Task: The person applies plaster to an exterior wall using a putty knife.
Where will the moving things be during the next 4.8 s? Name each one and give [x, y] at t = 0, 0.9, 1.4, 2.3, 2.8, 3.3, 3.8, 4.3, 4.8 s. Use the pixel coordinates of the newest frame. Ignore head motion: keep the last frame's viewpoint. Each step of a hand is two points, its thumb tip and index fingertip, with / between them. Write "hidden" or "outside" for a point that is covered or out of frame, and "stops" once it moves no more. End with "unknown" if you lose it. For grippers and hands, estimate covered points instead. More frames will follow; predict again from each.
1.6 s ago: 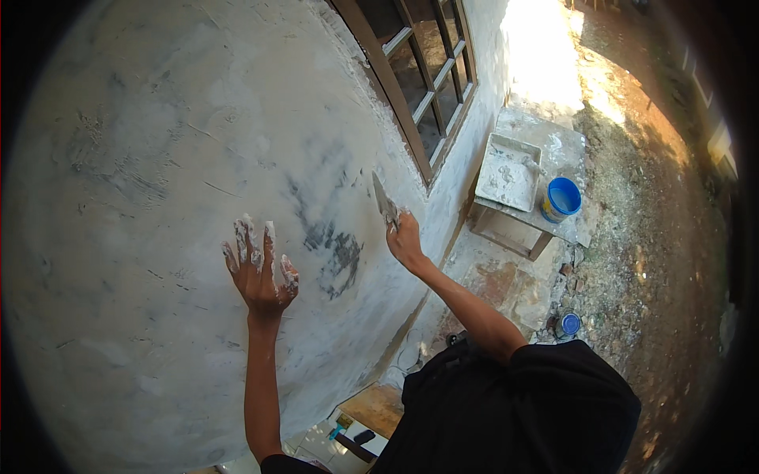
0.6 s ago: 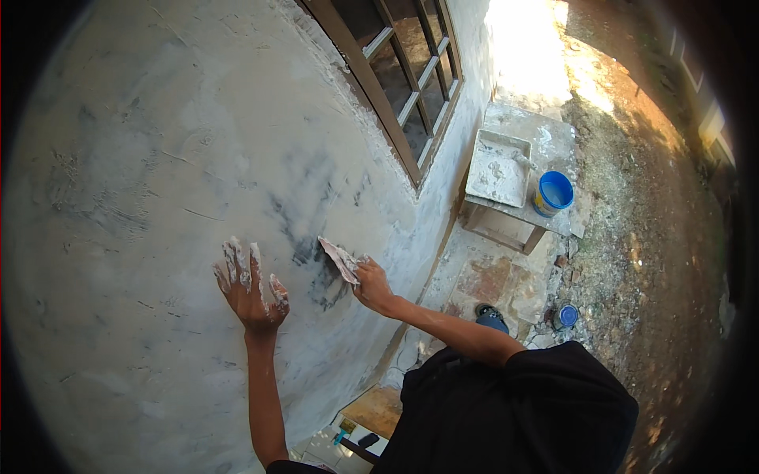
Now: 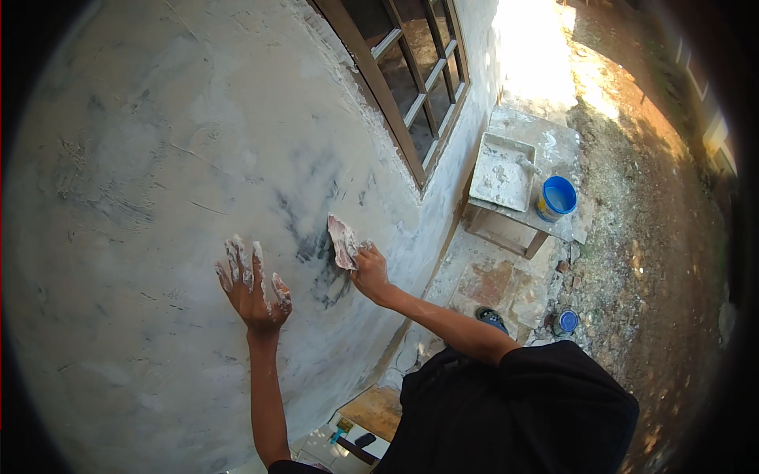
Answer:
plaster-covered putty knife: [345, 245] [367, 234] [368, 207] [338, 265] [343, 229] [374, 179] [386, 213] [328, 268] [366, 203]
left hand: [269, 275]/[253, 243] [275, 276]/[257, 243] [276, 287]/[255, 254] [266, 300]/[245, 270] [272, 294]/[253, 262] [277, 293]/[260, 260] stops
right hand: [358, 266]/[354, 260] [373, 243]/[368, 246] [372, 211]/[373, 210] [345, 289]/[342, 275] [347, 259]/[350, 254] [378, 203]/[382, 204] [385, 233]/[389, 232] [343, 287]/[342, 283] [371, 224]/[370, 223]

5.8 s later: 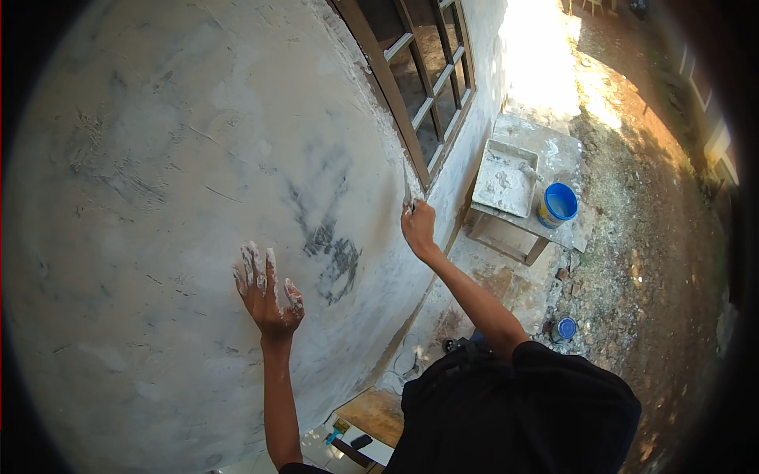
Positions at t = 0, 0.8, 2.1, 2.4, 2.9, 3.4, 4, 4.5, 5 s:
plaster-covered putty knife: [409, 194] [379, 205] [356, 255] [395, 217] [373, 257] [336, 266] [353, 260] [359, 190] [383, 193]
left hand: [283, 284]/[267, 252] [286, 286]/[271, 254] [285, 292]/[269, 260] [281, 292]/[266, 262] [280, 295]/[265, 264] [282, 296]/[267, 268] [282, 304]/[266, 274] unknown
right hand: [403, 208]/[405, 213] [379, 223]/[383, 226] [361, 276]/[362, 274] [392, 233]/[394, 234] [376, 265]/[378, 264] [346, 289]/[349, 285] [362, 276]/[362, 273] [364, 215]/[368, 216] [382, 212]/[386, 217]

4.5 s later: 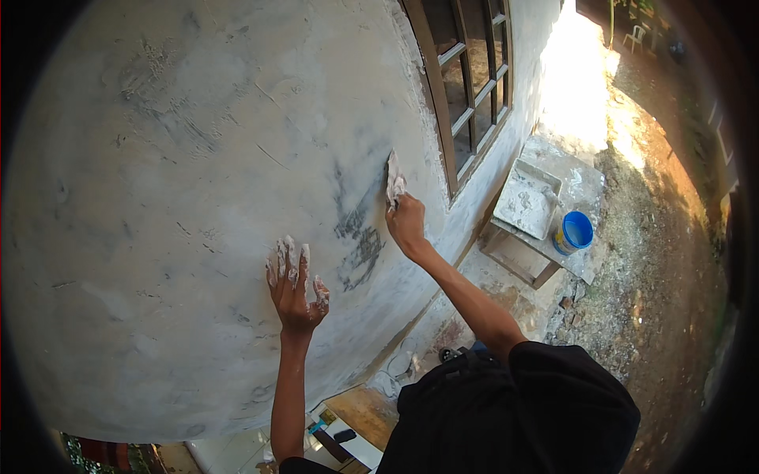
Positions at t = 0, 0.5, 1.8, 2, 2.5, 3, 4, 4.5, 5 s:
plaster-covered putty knife: [395, 184] [418, 190] [416, 187] [392, 206] [399, 185] [427, 190] [360, 254] [383, 226] [396, 206]
right hand: [395, 208]/[399, 209] [414, 208]/[417, 214] [418, 203]/[419, 204] [397, 223]/[398, 224] [394, 208]/[397, 207] [419, 208]/[420, 209] [366, 276]/[366, 269] [388, 246]/[385, 241] [389, 229]/[389, 225]

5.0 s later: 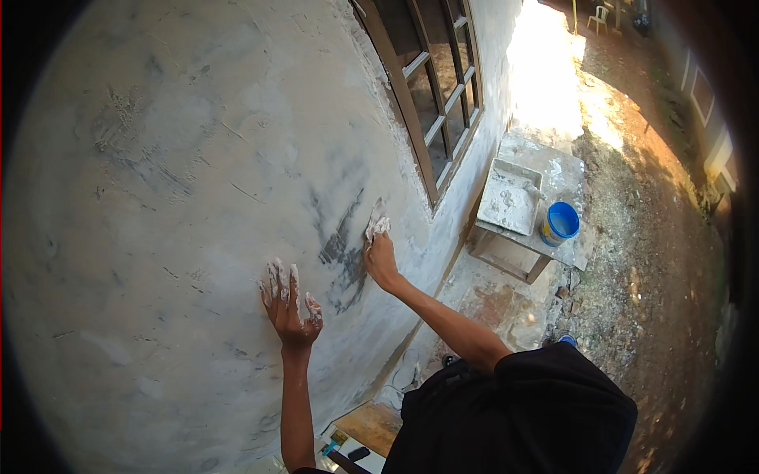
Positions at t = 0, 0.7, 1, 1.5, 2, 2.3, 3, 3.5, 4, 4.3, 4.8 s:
plaster-covered putty knife: [378, 223] [369, 247] [402, 201] [420, 192] [388, 242] [371, 208] [380, 214] [395, 200] [382, 215] [400, 221] [384, 243]
left hand: [304, 296]/[292, 266] [306, 290]/[296, 261] [311, 285]/[301, 255] [319, 281]/[309, 249] [311, 290]/[300, 261] [314, 290]/[303, 261] [306, 305]/[295, 276] [313, 304]/[301, 274] [312, 298]/[303, 269] [311, 295]/[301, 266] [307, 297]/[296, 268]
right hand: [374, 246]/[373, 242] [374, 264]/[372, 262] [400, 222]/[399, 222] [416, 210]/[415, 213] [393, 253]/[391, 252] [369, 236]/[368, 232] [374, 234]/[373, 232] [391, 218]/[392, 219] [375, 240]/[376, 237] [398, 233]/[396, 228] [388, 255]/[385, 246]

